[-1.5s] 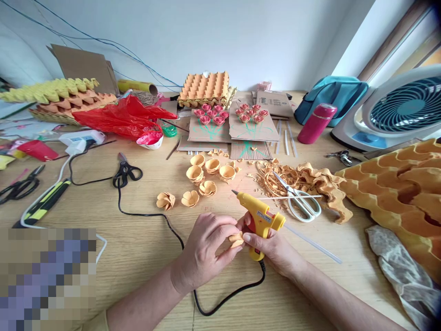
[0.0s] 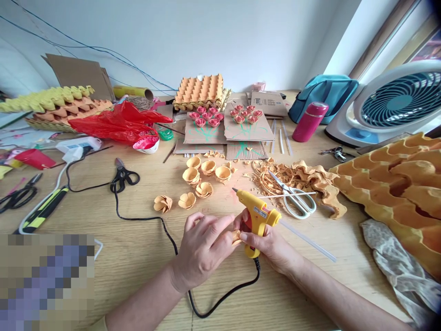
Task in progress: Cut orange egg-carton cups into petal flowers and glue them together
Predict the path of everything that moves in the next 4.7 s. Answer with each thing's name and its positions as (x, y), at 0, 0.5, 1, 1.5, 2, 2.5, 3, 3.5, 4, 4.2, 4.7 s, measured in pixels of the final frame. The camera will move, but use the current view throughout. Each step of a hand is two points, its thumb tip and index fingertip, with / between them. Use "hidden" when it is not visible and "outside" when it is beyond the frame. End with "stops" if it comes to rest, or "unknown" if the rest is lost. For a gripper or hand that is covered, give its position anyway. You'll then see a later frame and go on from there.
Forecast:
yellow hot glue gun: (257, 216) (259, 213) (260, 213) (256, 215) (254, 217) (252, 218) (251, 220) (256, 217) (261, 224) (264, 223) (266, 237)
orange egg-carton flower bud: (236, 237) (236, 234) (237, 234) (235, 235) (235, 237) (233, 237) (236, 240) (224, 226) (219, 220) (218, 216) (214, 213)
left hand: (235, 236)/(233, 237) (204, 218)/(207, 225) (214, 217)/(214, 223) (234, 245)/(231, 225) (236, 243)/(239, 233) (237, 245)/(233, 235) (235, 248)/(240, 230) (225, 232)/(227, 222) (218, 225)/(220, 213) (217, 223)/(220, 208) (213, 217)/(220, 203)
right hand: (239, 240)/(244, 228) (241, 231)/(247, 222) (244, 231)/(247, 221) (243, 232)/(244, 223) (242, 235)/(243, 225) (244, 232)/(240, 227) (243, 235)/(239, 233) (244, 229)/(243, 228) (245, 234)/(244, 237) (250, 235)/(248, 235) (255, 249)/(255, 257)

